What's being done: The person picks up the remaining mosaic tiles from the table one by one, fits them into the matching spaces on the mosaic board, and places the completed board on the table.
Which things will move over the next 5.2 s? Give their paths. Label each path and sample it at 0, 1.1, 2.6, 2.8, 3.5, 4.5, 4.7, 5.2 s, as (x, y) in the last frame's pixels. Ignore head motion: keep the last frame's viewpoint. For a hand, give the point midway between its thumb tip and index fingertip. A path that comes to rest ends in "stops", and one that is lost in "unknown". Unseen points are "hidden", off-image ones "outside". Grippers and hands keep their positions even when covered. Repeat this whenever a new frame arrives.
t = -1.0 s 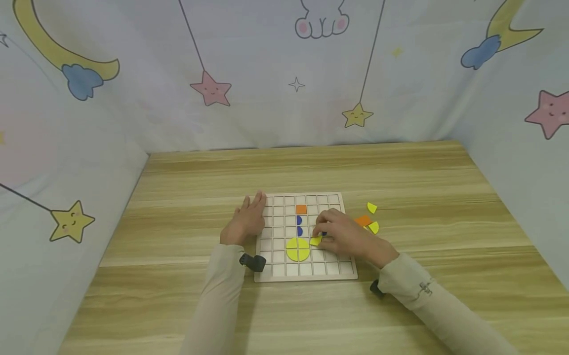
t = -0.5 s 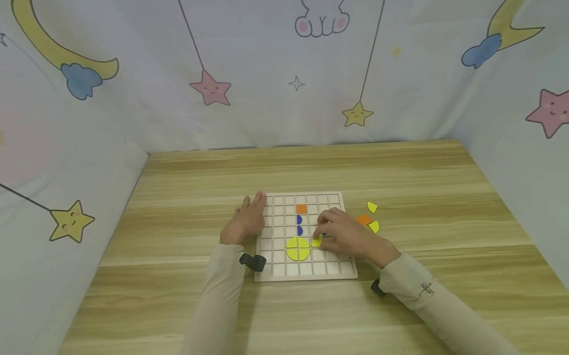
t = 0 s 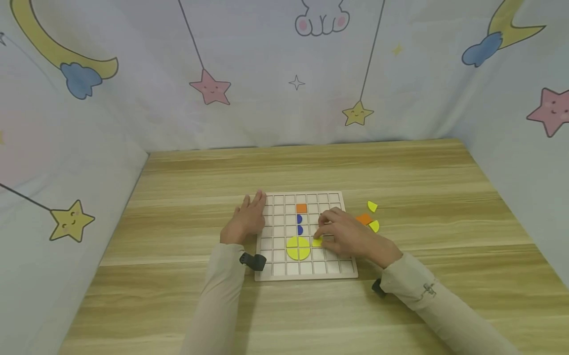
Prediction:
yellow quarter-circle tile: (373, 206) (371, 204) (375, 201) (374, 201) (353, 205) (336, 228) (332, 231) (330, 237)
right hand: (313, 240) (365, 206) (372, 207) (371, 203) (350, 204) (332, 225) (329, 230) (326, 235)

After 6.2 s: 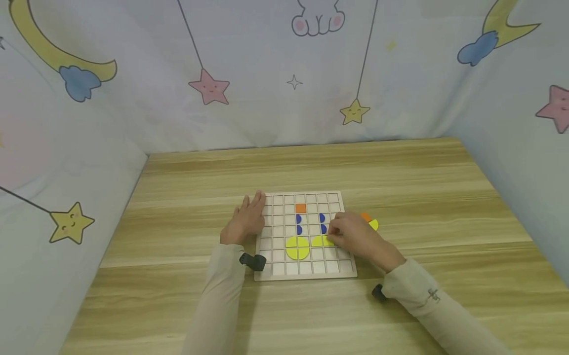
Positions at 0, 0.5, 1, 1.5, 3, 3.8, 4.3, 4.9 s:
yellow quarter-circle tile: (363, 230) (363, 230) (363, 230) (359, 233) (358, 234) (337, 231) (328, 241) (319, 250)
right hand: (324, 237) (345, 214) (359, 226) (352, 232) (350, 234) (331, 232) (319, 244) (314, 251)

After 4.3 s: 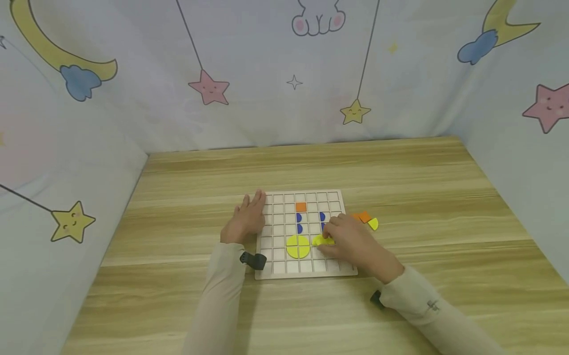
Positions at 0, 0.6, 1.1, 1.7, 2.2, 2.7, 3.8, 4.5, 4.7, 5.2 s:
yellow quarter-circle tile: (327, 241) (318, 249) stops
yellow quarter-circle tile: (373, 224) (373, 224) (373, 224) (373, 224) (373, 224) (373, 224) (372, 223) (361, 223) (355, 226) (342, 234)
right hand: (318, 244) (313, 250) (314, 250) (315, 249) (338, 230) (366, 224) (367, 222) (356, 224) (350, 226) (336, 236)

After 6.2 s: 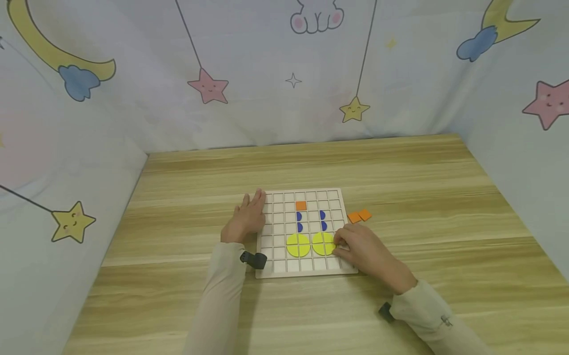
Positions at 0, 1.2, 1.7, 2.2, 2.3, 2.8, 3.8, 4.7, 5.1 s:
orange square tile: (354, 217) (354, 217) (354, 217) (354, 217) (354, 217) (353, 217) (343, 205) (319, 202) (313, 205)
right hand: (328, 247) (318, 240) (325, 234) (349, 215) (350, 215) (349, 217) (339, 206) (314, 202) (309, 205)

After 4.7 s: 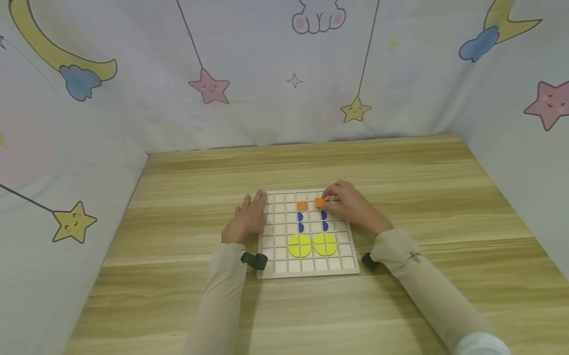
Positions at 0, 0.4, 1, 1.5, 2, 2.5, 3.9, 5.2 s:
right hand: (315, 202) (310, 205) (310, 205) (313, 201) (326, 201) (347, 206) (362, 210) unknown

